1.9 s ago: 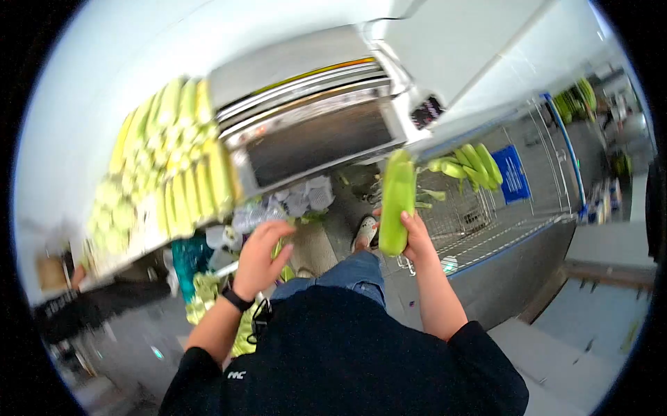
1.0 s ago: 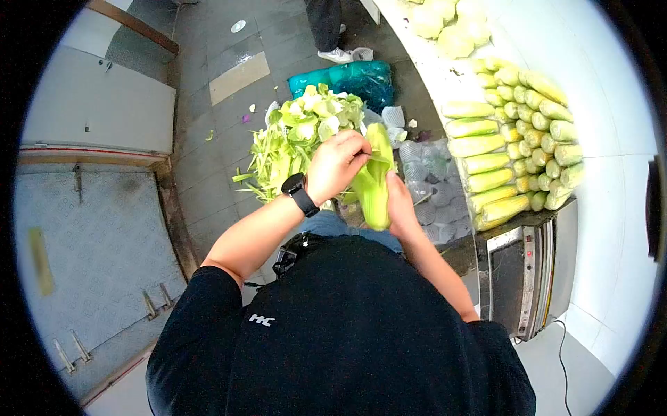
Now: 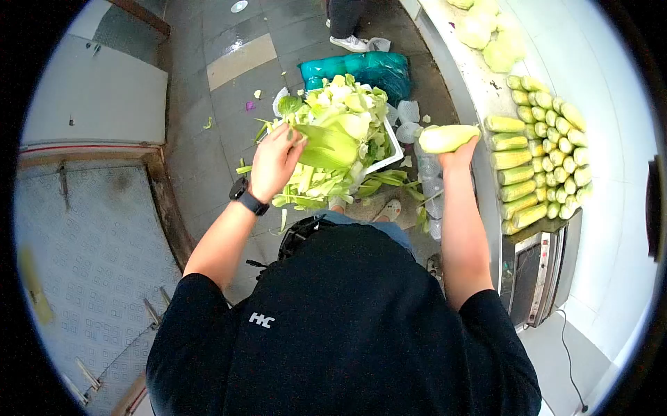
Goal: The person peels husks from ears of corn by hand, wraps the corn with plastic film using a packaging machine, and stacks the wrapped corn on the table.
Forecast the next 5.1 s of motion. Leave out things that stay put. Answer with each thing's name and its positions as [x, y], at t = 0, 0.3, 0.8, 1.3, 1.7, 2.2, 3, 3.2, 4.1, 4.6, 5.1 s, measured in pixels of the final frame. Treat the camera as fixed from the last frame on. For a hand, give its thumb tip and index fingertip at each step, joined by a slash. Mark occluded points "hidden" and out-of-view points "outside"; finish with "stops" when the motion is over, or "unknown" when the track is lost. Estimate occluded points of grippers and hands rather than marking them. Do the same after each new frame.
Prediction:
ear of corn with pale inner husk: [448, 137] [409, 143] [383, 158] [388, 159] [419, 134] [373, 129] [373, 132] [368, 143] [401, 131] [376, 135] [349, 147]
left hand: [306, 142]/[301, 138] [328, 133]/[327, 119] [379, 116]/[381, 104] [375, 129]/[374, 127] [329, 173]/[326, 173] [346, 154]/[332, 141] [359, 130]/[344, 128] [364, 132]/[356, 133] [316, 115]/[318, 117] [353, 129]/[355, 120] [352, 134]/[353, 125]
right hand: [476, 132]/[457, 118] [435, 119]/[403, 120] [401, 128]/[376, 134] [410, 124]/[389, 128] [447, 115]/[426, 106] [400, 94]/[380, 94] [400, 97]/[373, 98] [381, 116]/[368, 115] [392, 121]/[404, 115] [392, 118]/[387, 114] [378, 100]/[381, 104]

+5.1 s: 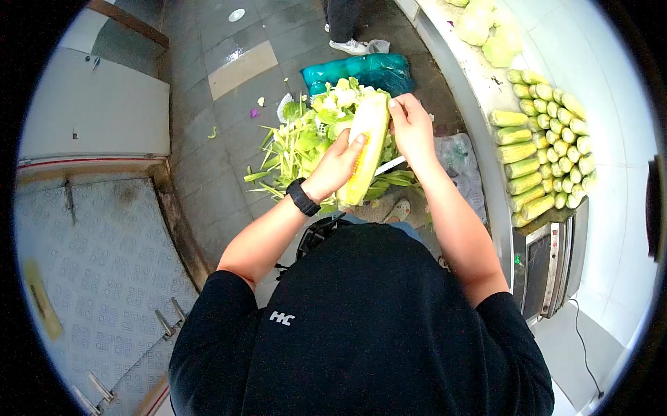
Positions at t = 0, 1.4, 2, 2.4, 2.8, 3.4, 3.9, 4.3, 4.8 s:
ear of corn with pale inner husk: [364, 149] [253, 123] [462, 200] [517, 297] [528, 312] [568, 280] [576, 266] stops
left hand: [366, 136]/[366, 127] [211, 124]/[239, 100] [447, 181]/[460, 146] [519, 284]/[535, 274] [537, 299]/[546, 294] [573, 261]/[580, 260] [579, 253]/[587, 251] [578, 251]/[583, 249] [577, 256]/[582, 254]
right hand: [389, 101]/[392, 105] [336, 131]/[345, 110] [470, 248]/[492, 216] [508, 327]/[525, 318] [516, 335]/[530, 330] [563, 302]/[572, 301] [572, 287]/[581, 282] stops

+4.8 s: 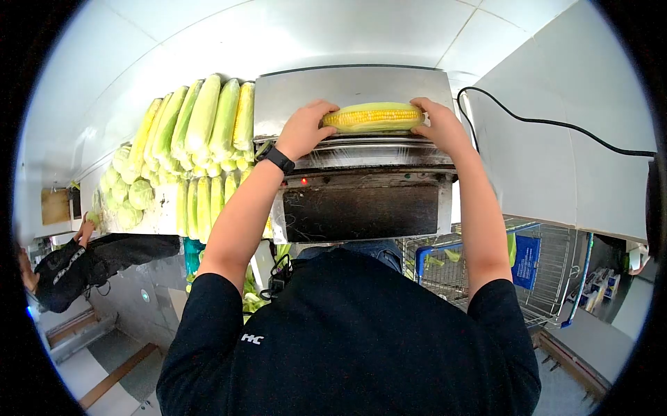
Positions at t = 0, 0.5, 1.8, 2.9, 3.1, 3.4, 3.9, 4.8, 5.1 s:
clear plastic wrapping film: [370, 156] [370, 156] [393, 158] [383, 153] [383, 146] [385, 142] [381, 133] [373, 101] [374, 104]
left hand: [334, 124]/[336, 106] [333, 123]/[336, 105] [311, 162]/[309, 160] [314, 160]/[313, 156] [309, 145]/[308, 141] [316, 144]/[316, 135] [296, 130]/[296, 127] [305, 90]/[302, 91] [305, 95]/[299, 90]
right hand: [416, 127]/[413, 100] [416, 128]/[414, 103] [464, 166]/[464, 154] [454, 151]/[454, 146] [459, 147]/[459, 144] [449, 148]/[449, 136] [468, 133]/[469, 131] [435, 85]/[440, 87] [435, 90]/[441, 91]

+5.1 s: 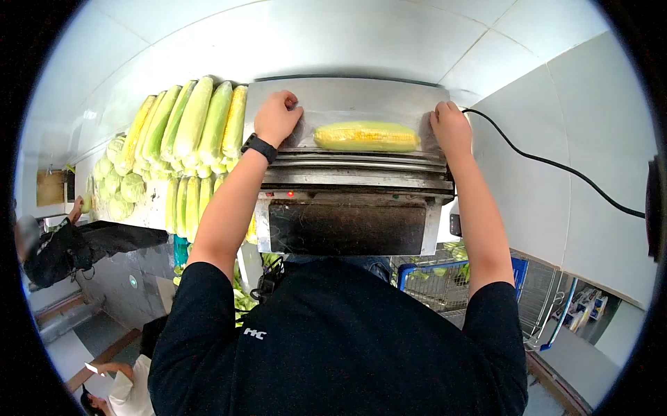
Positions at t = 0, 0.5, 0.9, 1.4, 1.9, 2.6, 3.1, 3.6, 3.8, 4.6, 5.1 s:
ear of corn with pale inner husk: [367, 136] [373, 136] [367, 137] [367, 136] [370, 194] [363, 210] [355, 243] [347, 275] [355, 286] [385, 346] [376, 369]
clear plastic wrapping film: [367, 124] [372, 136] [367, 136] [367, 138] [369, 190] [363, 206] [355, 239] [341, 278] [349, 293] [391, 369] [384, 396]
left hand: [298, 105]/[293, 98] [360, 145]/[358, 119] [351, 143]/[328, 127] [353, 151]/[347, 119] [353, 211]/[342, 179] [335, 221]/[341, 196] [335, 256]/[336, 230] [304, 262]/[309, 254] [317, 252]/[328, 241] [367, 383]/[412, 363] [356, 412]/[380, 372]
right hand: [435, 110]/[441, 111] [398, 129]/[405, 109] [382, 141]/[395, 116] [380, 149]/[387, 117] [383, 213]/[393, 177] [375, 227]/[387, 198] [368, 256]/[379, 235] [361, 291]/[363, 278] [366, 312]/[358, 296] [387, 386]/[412, 371] [380, 403]/[409, 396]

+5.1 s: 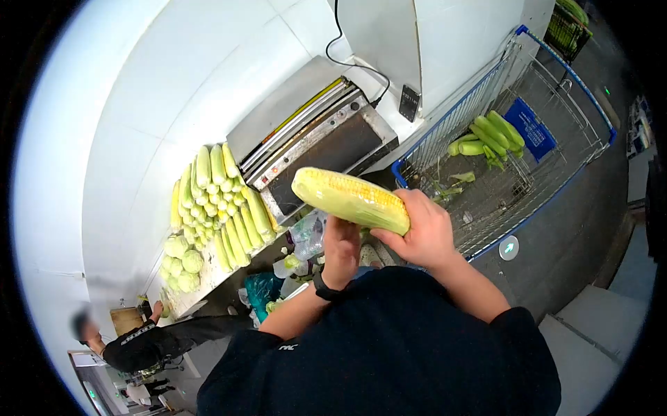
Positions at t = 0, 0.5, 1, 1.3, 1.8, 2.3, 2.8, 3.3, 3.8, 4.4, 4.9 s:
ear of corn with pale inner husk: [351, 200] [317, 198] [305, 200] [293, 197] [280, 209] [271, 232] [233, 236] [225, 225] [243, 222] [250, 216] [252, 210]
clear plastic wrapping film: [351, 200] [321, 199] [308, 200] [296, 197] [280, 209] [271, 232] [233, 236] [225, 225] [243, 222] [250, 216] [252, 210]
left hand: [330, 232]/[345, 190] [312, 197]/[324, 168] [316, 205]/[311, 170] [300, 194]/[300, 166] [301, 196]/[293, 174] [296, 217]/[281, 204] [206, 246]/[209, 213] [203, 230]/[219, 219] [246, 223]/[242, 223] [255, 217]/[241, 216] [252, 207]/[247, 200]
right hand: [375, 228]/[395, 194] [436, 190]/[417, 176] [394, 213]/[386, 202] [387, 260]/[380, 235] [374, 282]/[344, 215] [328, 270]/[319, 220] [268, 266]/[260, 225] [238, 248]/[240, 219] [265, 248]/[269, 228] [279, 254]/[287, 234] [418, 176]/[419, 178]

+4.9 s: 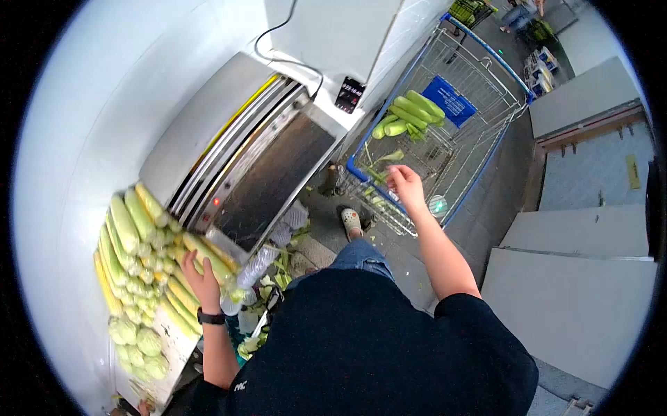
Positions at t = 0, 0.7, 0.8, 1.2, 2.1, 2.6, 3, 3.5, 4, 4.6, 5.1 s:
ear of corn with green husk: [396, 128] [397, 126] [397, 126] [417, 139] [311, 406] outside outside outside outside outside outside
left hand: [205, 257]/[194, 250] [383, 180]/[380, 172] [405, 155]/[406, 144] [527, 116]/[525, 99] [295, 407]/[268, 408] outside outside outside outside outside outside
right hand: [387, 168]/[384, 169] [393, 123]/[389, 129] [395, 122]/[391, 129] [419, 142]/[408, 144] [328, 379]/[315, 365] [332, 415]/[333, 403] outside/[331, 415] outside outside outside outside

